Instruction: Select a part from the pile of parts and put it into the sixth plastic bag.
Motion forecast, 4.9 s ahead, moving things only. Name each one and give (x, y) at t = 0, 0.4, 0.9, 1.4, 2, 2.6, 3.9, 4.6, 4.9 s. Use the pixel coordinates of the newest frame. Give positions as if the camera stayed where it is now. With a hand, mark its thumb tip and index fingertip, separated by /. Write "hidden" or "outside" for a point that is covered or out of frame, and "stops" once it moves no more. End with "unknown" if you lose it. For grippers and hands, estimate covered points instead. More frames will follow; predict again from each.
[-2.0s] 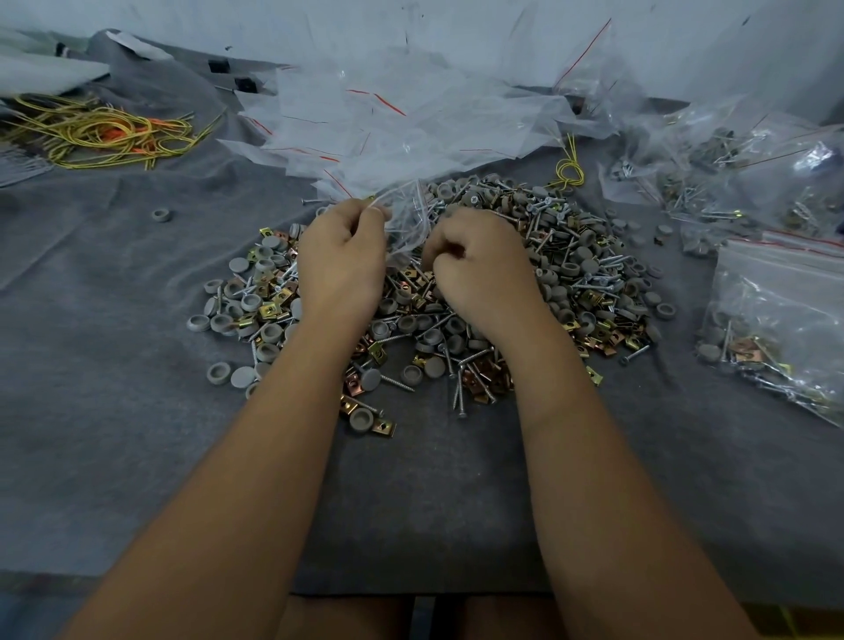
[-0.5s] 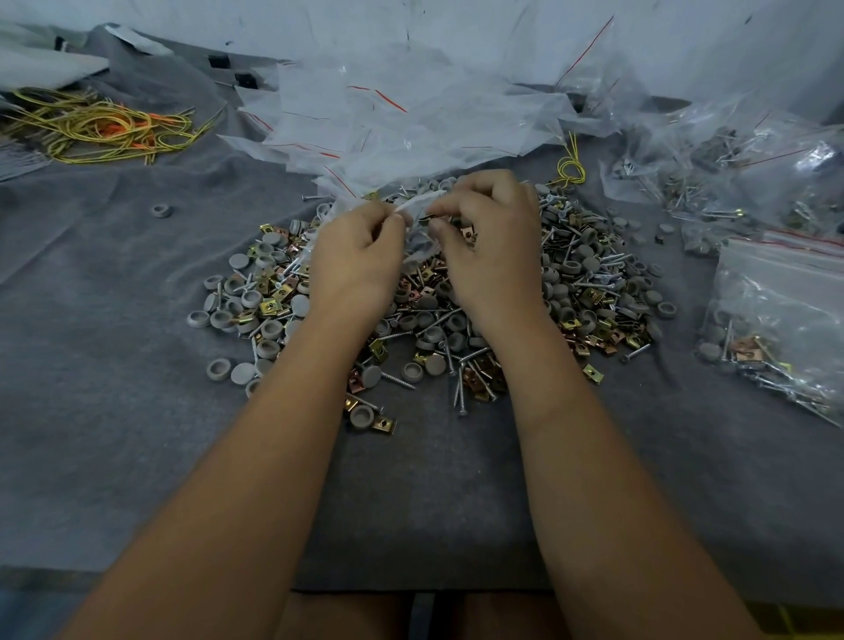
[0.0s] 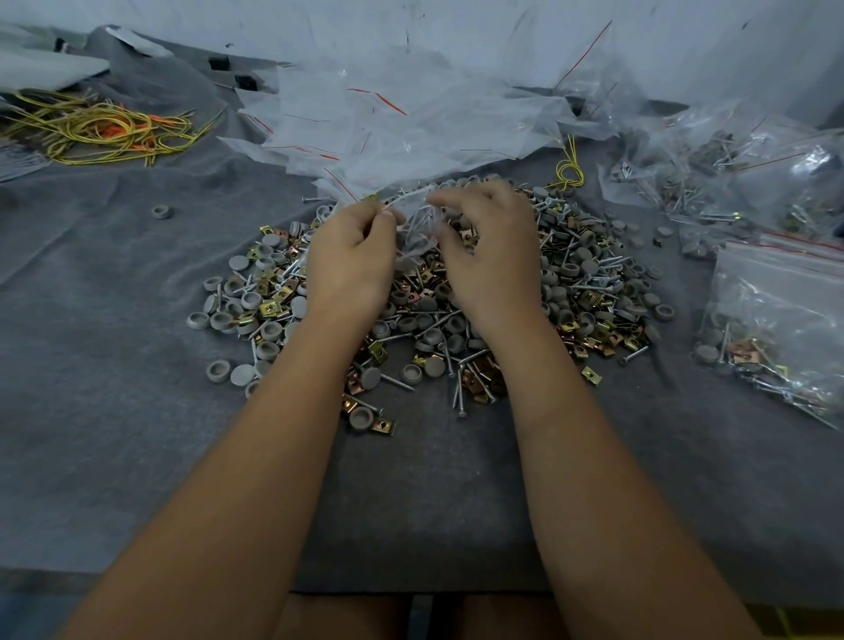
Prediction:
clear zip bag of hardware parts: (411, 227) (400, 221) (425, 218) (472, 213) (375, 179) (365, 203) (408, 218) (400, 219) (395, 217)
left hand: (380, 209)/(406, 220) (372, 199)/(395, 198) (303, 183)/(369, 189) (403, 203)/(400, 172) (354, 129)/(369, 132) (346, 182)/(359, 203) (397, 208)/(415, 215) (371, 195)/(394, 201) (356, 200)/(381, 204)
right hand: (436, 223)/(432, 197) (415, 250)/(412, 193) (475, 198)/(473, 186) (493, 184)/(507, 171) (401, 202)/(367, 170) (427, 259)/(419, 257) (430, 229)/(422, 213) (423, 209)/(417, 200) (472, 215)/(455, 206)

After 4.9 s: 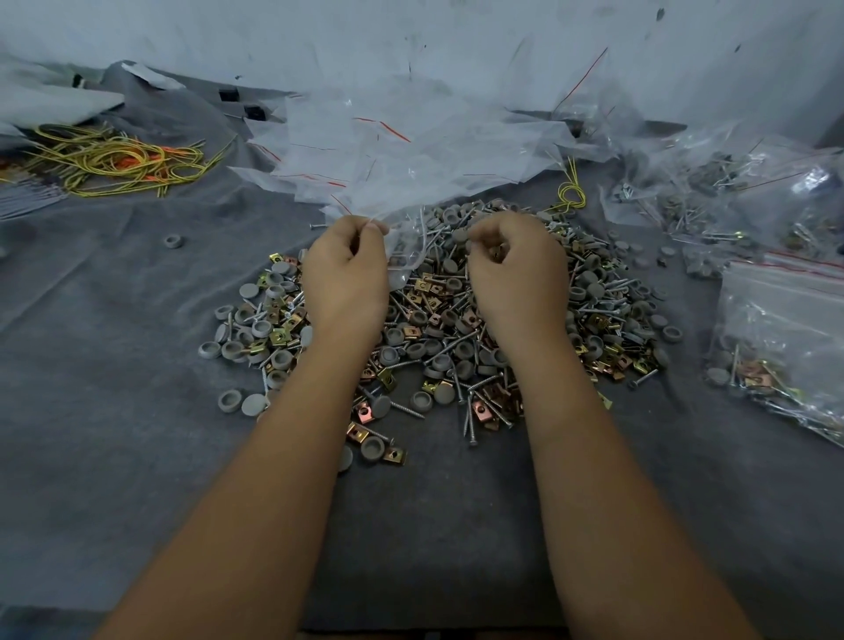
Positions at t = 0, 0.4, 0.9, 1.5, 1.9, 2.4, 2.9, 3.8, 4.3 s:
clear zip bag of hardware parts: (402, 244) (404, 246) (409, 246) (409, 245) (420, 248) (423, 246) (404, 243) (411, 246) (415, 245)
left hand: (364, 229)/(388, 232) (366, 230)/(390, 232) (374, 234)/(397, 235) (376, 233)/(398, 240) (400, 235)/(415, 247) (418, 238)/(440, 240) (370, 222)/(397, 224) (379, 226)/(405, 232) (383, 229)/(410, 235)
right hand: (478, 241)/(461, 233) (444, 280)/(437, 255) (441, 283)/(442, 275) (458, 264)/(443, 258) (444, 249)/(438, 228) (426, 266)/(432, 264) (502, 232)/(499, 214) (450, 277)/(436, 268) (436, 282)/(420, 281)

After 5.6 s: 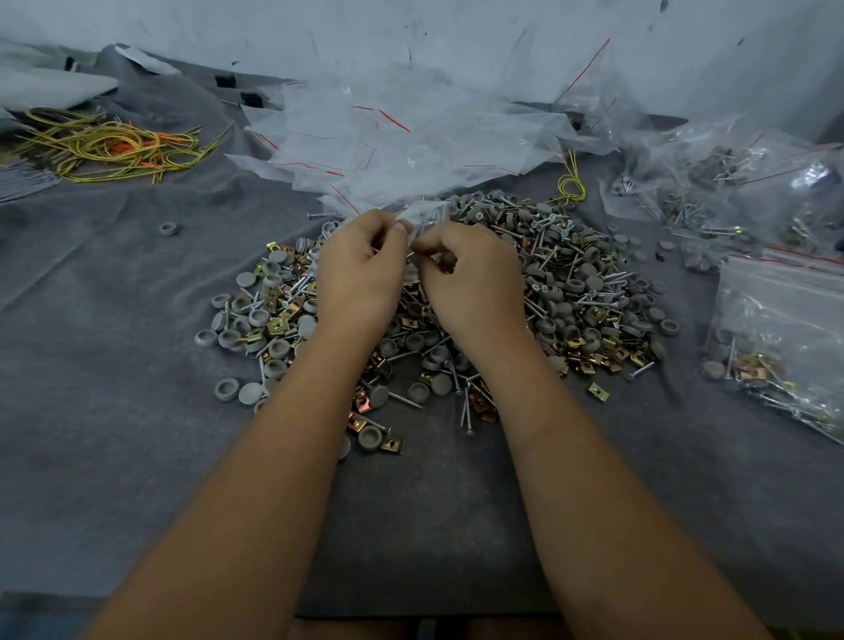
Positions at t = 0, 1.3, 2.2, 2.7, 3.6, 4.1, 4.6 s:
clear zip bag of hardware parts: (418, 224) (435, 238) (434, 237) (431, 237) (430, 228) (420, 232) (422, 233)
right hand: (418, 255)/(410, 242) (449, 277)/(460, 278) (470, 231)/(464, 232) (457, 228)/(449, 219) (423, 254)/(406, 237) (493, 247)/(477, 209) (445, 287)/(432, 280)

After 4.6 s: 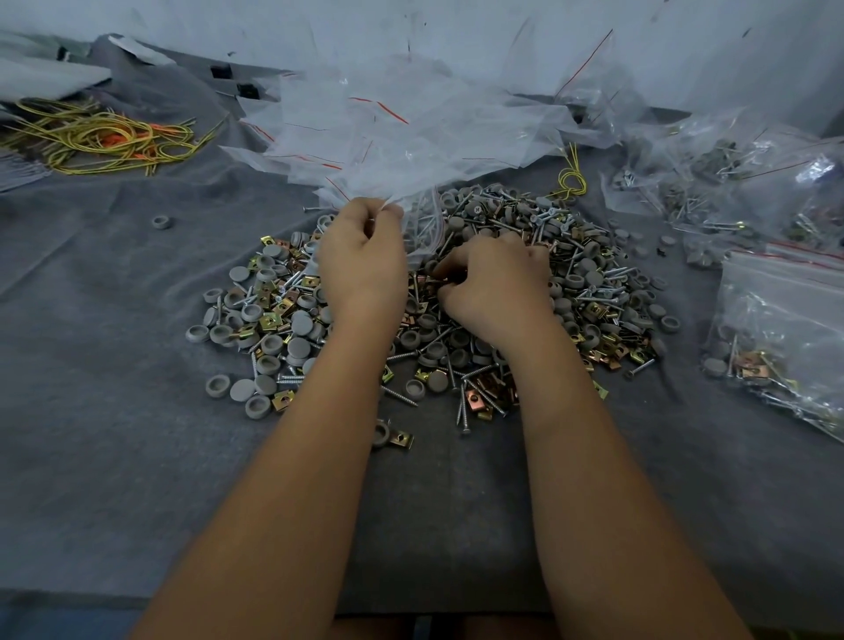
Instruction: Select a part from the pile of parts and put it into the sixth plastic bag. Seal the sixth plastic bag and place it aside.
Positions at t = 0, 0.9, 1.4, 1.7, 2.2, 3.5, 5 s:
clear zip bag of hardware parts: (418, 227) (419, 224) (435, 220) (435, 222) (467, 226) (441, 233) (444, 243)
left hand: (383, 211)/(400, 219) (388, 208)/(400, 221) (418, 216)/(436, 222) (419, 214)/(435, 214) (481, 253)/(479, 194) (387, 182)/(403, 207) (397, 186)/(411, 203)
right hand: (442, 282)/(429, 275) (476, 212)/(475, 205) (431, 232)/(434, 228) (442, 228)/(431, 220) (490, 229)/(473, 221) (467, 195)/(470, 193) (485, 195)/(484, 202)

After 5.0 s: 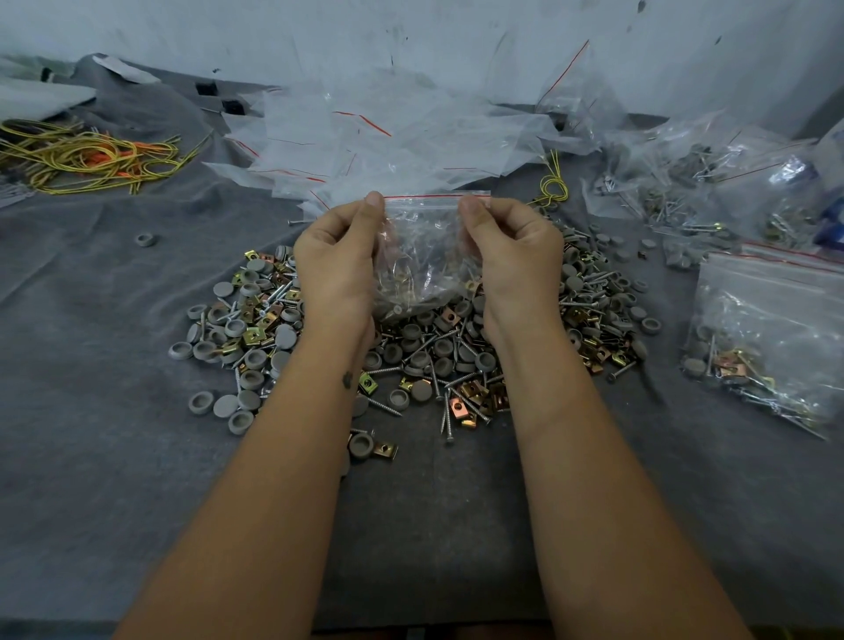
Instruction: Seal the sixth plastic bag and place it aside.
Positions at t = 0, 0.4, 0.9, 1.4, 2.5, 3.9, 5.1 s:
clear zip bag of hardware parts: (425, 253) (426, 252) (424, 255) (427, 257) (432, 265) (430, 259) (378, 222)
left hand: (376, 199)/(389, 215) (382, 214)/(387, 221) (381, 208)/(387, 216) (394, 210)/(403, 221) (427, 227)/(432, 220) (410, 210)/(410, 212) (307, 180)/(318, 184)
right hand: (462, 205)/(461, 212) (457, 209)/(458, 207) (451, 210)/(452, 210) (449, 210)/(449, 209) (431, 223)/(434, 210) (426, 224)/(430, 211) (514, 193)/(507, 189)

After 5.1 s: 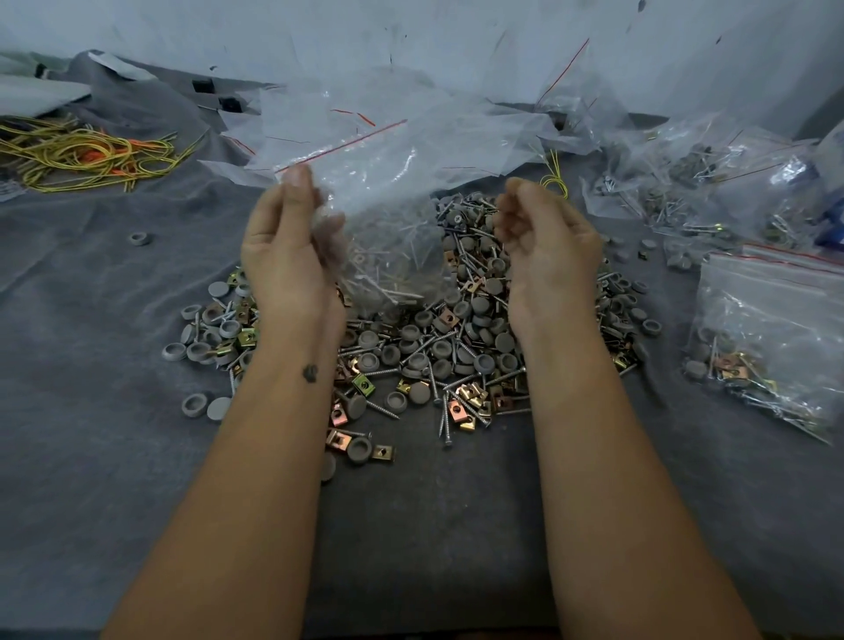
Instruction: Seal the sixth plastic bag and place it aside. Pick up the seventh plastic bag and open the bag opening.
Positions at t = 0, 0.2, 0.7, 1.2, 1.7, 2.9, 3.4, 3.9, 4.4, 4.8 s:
clear zip bag of hardware parts: (376, 222) (391, 227) (416, 213) (491, 187) (729, 251) (771, 339) stops
empty clear zip bag: hidden hidden hidden hidden hidden (350, 184) (355, 195) (391, 210) (412, 223) (435, 224)
left hand: (303, 179)/(315, 182) (325, 173)/(336, 169) (371, 195)/(369, 189) (462, 246)/(459, 214) (662, 299)/(661, 274) (373, 216)/(375, 177) (363, 232)/(371, 200) (387, 195)/(375, 189) (418, 214)/(408, 202) (436, 235)/(434, 208)
right hand: (514, 193)/(507, 189) (431, 218)/(436, 192) (454, 212)/(448, 203) (524, 180)/(514, 186) (777, 246)/(756, 252) (410, 223)/(401, 212) (414, 244)/(403, 241) (405, 237)/(415, 193) (408, 242)/(407, 213) (444, 215)/(438, 201)

